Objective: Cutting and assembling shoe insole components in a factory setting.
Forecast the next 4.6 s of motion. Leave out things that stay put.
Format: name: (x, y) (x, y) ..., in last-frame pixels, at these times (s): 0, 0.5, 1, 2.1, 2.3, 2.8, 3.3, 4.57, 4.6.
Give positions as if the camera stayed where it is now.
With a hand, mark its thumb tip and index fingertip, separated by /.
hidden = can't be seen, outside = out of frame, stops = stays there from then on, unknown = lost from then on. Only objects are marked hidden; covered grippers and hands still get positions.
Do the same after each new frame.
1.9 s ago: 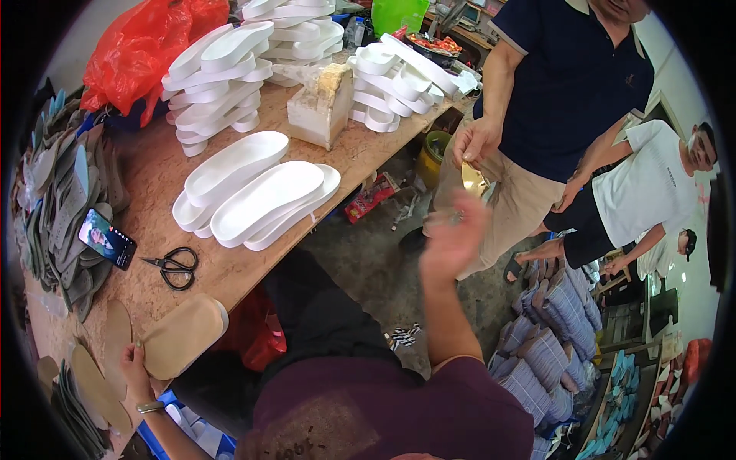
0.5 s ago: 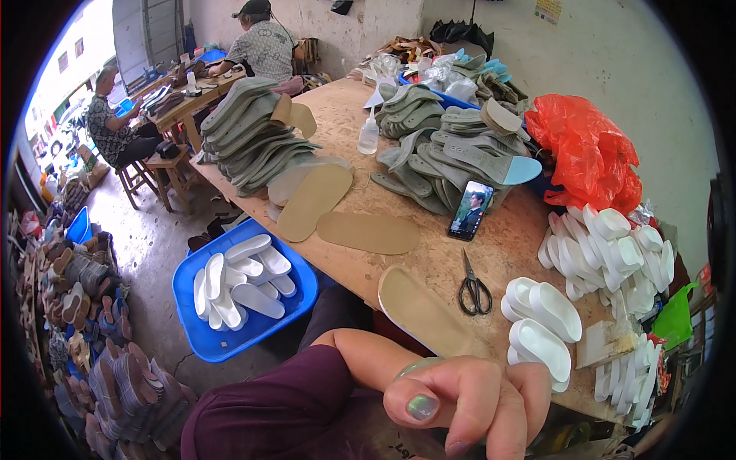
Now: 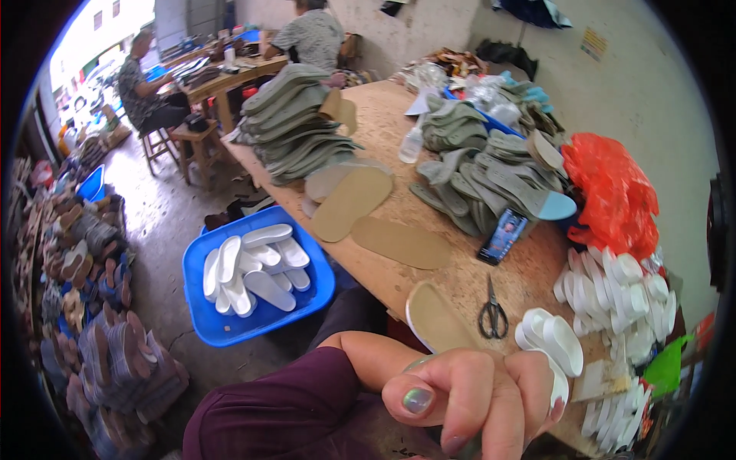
left hand: (409, 408)/(449, 459) (413, 382)/(414, 373) (320, 403)/(311, 391) outside (403, 303)/(413, 288) (405, 314)/(401, 298) (406, 312)/(396, 310) (227, 333)/(223, 336) (226, 333)/(222, 337)
right hand: (545, 406)/(553, 402) (512, 328)/(521, 320) (498, 310)/(508, 304) (494, 326)/(502, 317) (492, 338)/(501, 328) (482, 362)/(489, 350) (482, 370)/(485, 367) (482, 346)/(494, 339) (486, 338)/(503, 324)

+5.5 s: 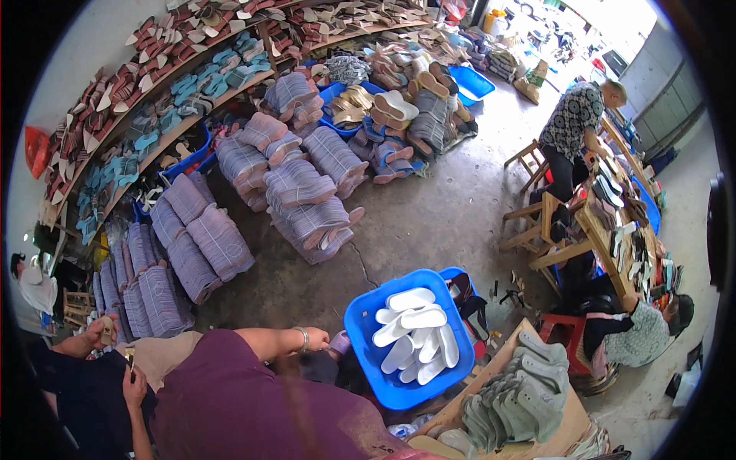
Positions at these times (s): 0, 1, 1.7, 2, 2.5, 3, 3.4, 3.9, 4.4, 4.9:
blue plastic basin of white soles: (409, 338) (409, 338) (409, 338) (409, 338) (409, 338) (409, 338) (409, 338) (413, 363) outside outside
left hand: (327, 349)/(326, 344) (281, 337)/(274, 340) (284, 338)/(286, 336) (268, 358)/(270, 352) (277, 345)/(277, 340) (314, 280)/(313, 282) (352, 264)/(353, 265) (377, 301)/(377, 305) (398, 379)/(398, 376) (398, 454)/(399, 452)
right hand: (399, 426)/(411, 430) (418, 421)/(434, 420) (423, 399)/(438, 389) (417, 381)/(429, 368) (424, 373)/(436, 359) (379, 442)/(389, 449) (315, 415)/(321, 426) (300, 417)/(304, 427) (323, 456)/(320, 458) outside

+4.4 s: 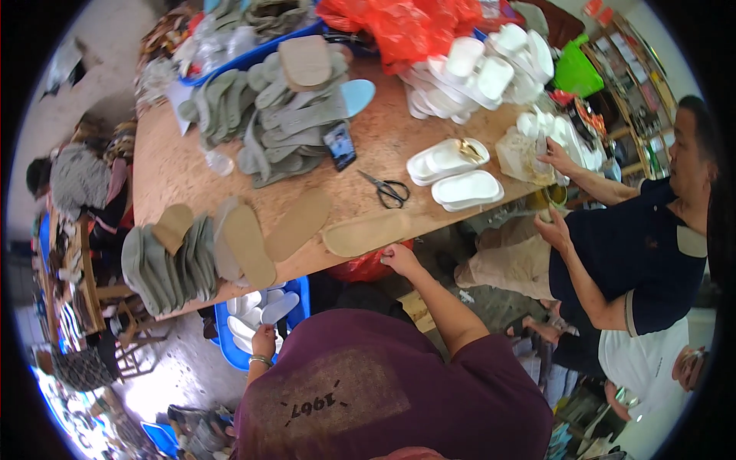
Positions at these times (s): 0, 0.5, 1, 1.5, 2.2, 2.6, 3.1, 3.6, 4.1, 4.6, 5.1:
shoe heel with gold covering: (469, 151) (469, 151) (469, 151) (469, 151) (469, 149) (471, 144) (371, 153) (271, 190) (258, 216) (269, 214) (287, 204)
left hand: (272, 331)/(273, 329) (290, 267)/(291, 264) (273, 248)/(275, 246) (278, 236)/(281, 233) (290, 240)/(292, 238) (311, 210)/(314, 206) (341, 131)/(362, 147) (275, 200)/(278, 187) (263, 229)/(251, 205) (267, 228)/(260, 201) (286, 220)/(278, 195)
right hand: (381, 261)/(387, 255) (385, 257)/(392, 249) (386, 255)/(394, 247) (417, 211)/(414, 216) (474, 159)/(480, 152) (472, 162)/(473, 156) (395, 162)/(389, 148) (312, 179)/(307, 168) (279, 205)/(272, 195) (293, 204)/(280, 193) (308, 193)/(299, 187)

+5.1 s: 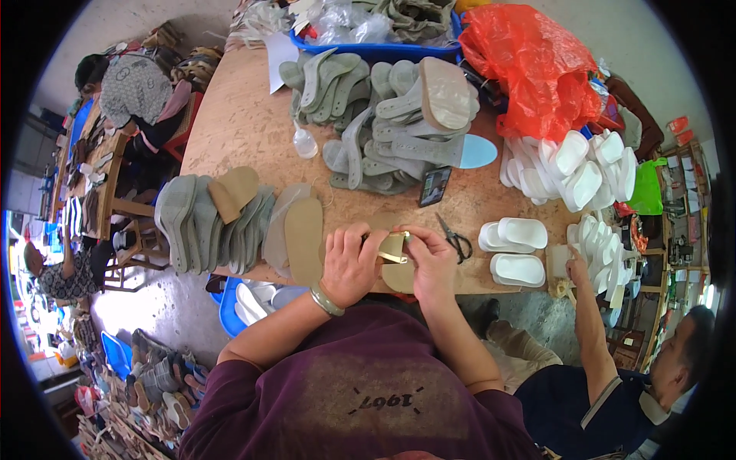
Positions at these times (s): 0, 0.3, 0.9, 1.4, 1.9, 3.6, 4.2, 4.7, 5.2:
shoe heel with gold covering: (393, 247) (391, 255) (397, 234) (402, 237) (407, 252) (410, 271) (407, 310) (398, 316) (433, 301)
left hand: (376, 253)/(383, 230) (376, 260)/(381, 238) (384, 237)/(390, 212) (383, 232)/(392, 212) (393, 255)/(396, 239) (404, 280)/(410, 258) (396, 299)/(394, 297) (397, 310)/(398, 316) (441, 314)/(449, 296)
right hand: (409, 238)/(402, 227) (406, 245)/(398, 238) (411, 221)/(403, 213) (412, 224)/(407, 218) (419, 243)/(414, 241) (421, 263)/(418, 263) (401, 308)/(401, 308) (399, 311)/(400, 313) (455, 300)/(449, 301)

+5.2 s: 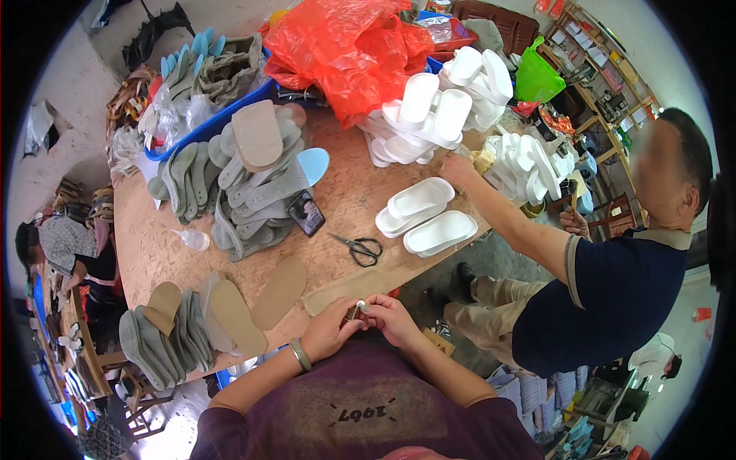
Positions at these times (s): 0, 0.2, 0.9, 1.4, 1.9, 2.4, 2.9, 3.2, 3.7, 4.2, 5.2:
shoe heel with gold covering: (355, 314) (384, 307) (397, 292) (386, 290) (418, 287) (474, 265) (468, 276) (457, 277) (456, 250) (485, 237) (475, 282)
left hand: (359, 324)/(359, 304) (384, 317)/(386, 301) (398, 300)/(394, 291) (385, 285)/(384, 285) (419, 264)/(415, 276) (478, 242)/(476, 253) (474, 251)/(472, 261) (461, 255)/(463, 262) (451, 228)/(453, 238) (473, 206)/(485, 218) (470, 296)/(473, 273)
right hand: (366, 305)/(362, 309) (389, 304)/(389, 311) (404, 293)/(399, 305) (398, 288)/(396, 296) (436, 281)/(439, 287) (510, 265)/(501, 277) (488, 278)/(495, 266) (477, 275)/(483, 277) (462, 301)/(469, 306) (477, 293)/(465, 292) (483, 280)/(487, 270)

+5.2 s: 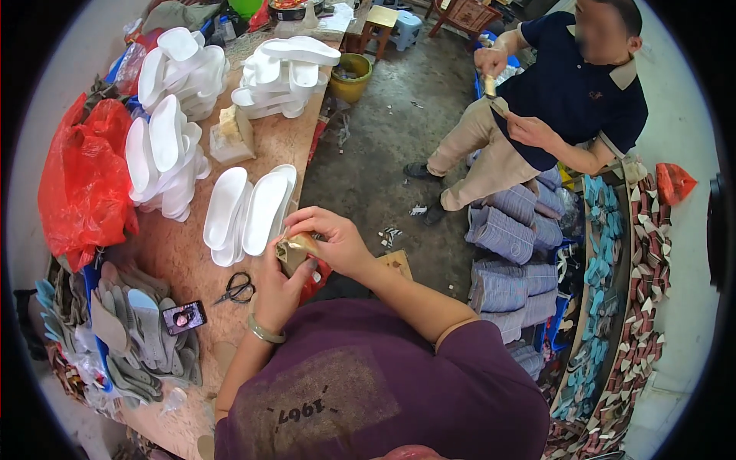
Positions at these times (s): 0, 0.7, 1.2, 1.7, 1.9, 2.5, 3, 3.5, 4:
shoe heel with gold covering: (296, 251) (313, 263) (318, 261) (314, 266) (314, 272) (300, 276) (300, 277) (303, 267) (304, 245)
left hand: (309, 262)/(293, 238) (328, 278)/(311, 254) (333, 281)/(313, 250) (333, 289)/(320, 259) (332, 298)/(323, 270) (306, 295)/(308, 269) (304, 298)/(311, 275) (293, 291)/(299, 256) (288, 277)/(276, 252)
right hand: (297, 244)/(289, 234) (311, 232)/(304, 231) (310, 230)/(300, 223) (314, 256)/(296, 221) (311, 244)/(297, 227) (299, 255)/(284, 231) (305, 251)/(293, 229) (306, 232)/(296, 217) (323, 226)/(302, 222)

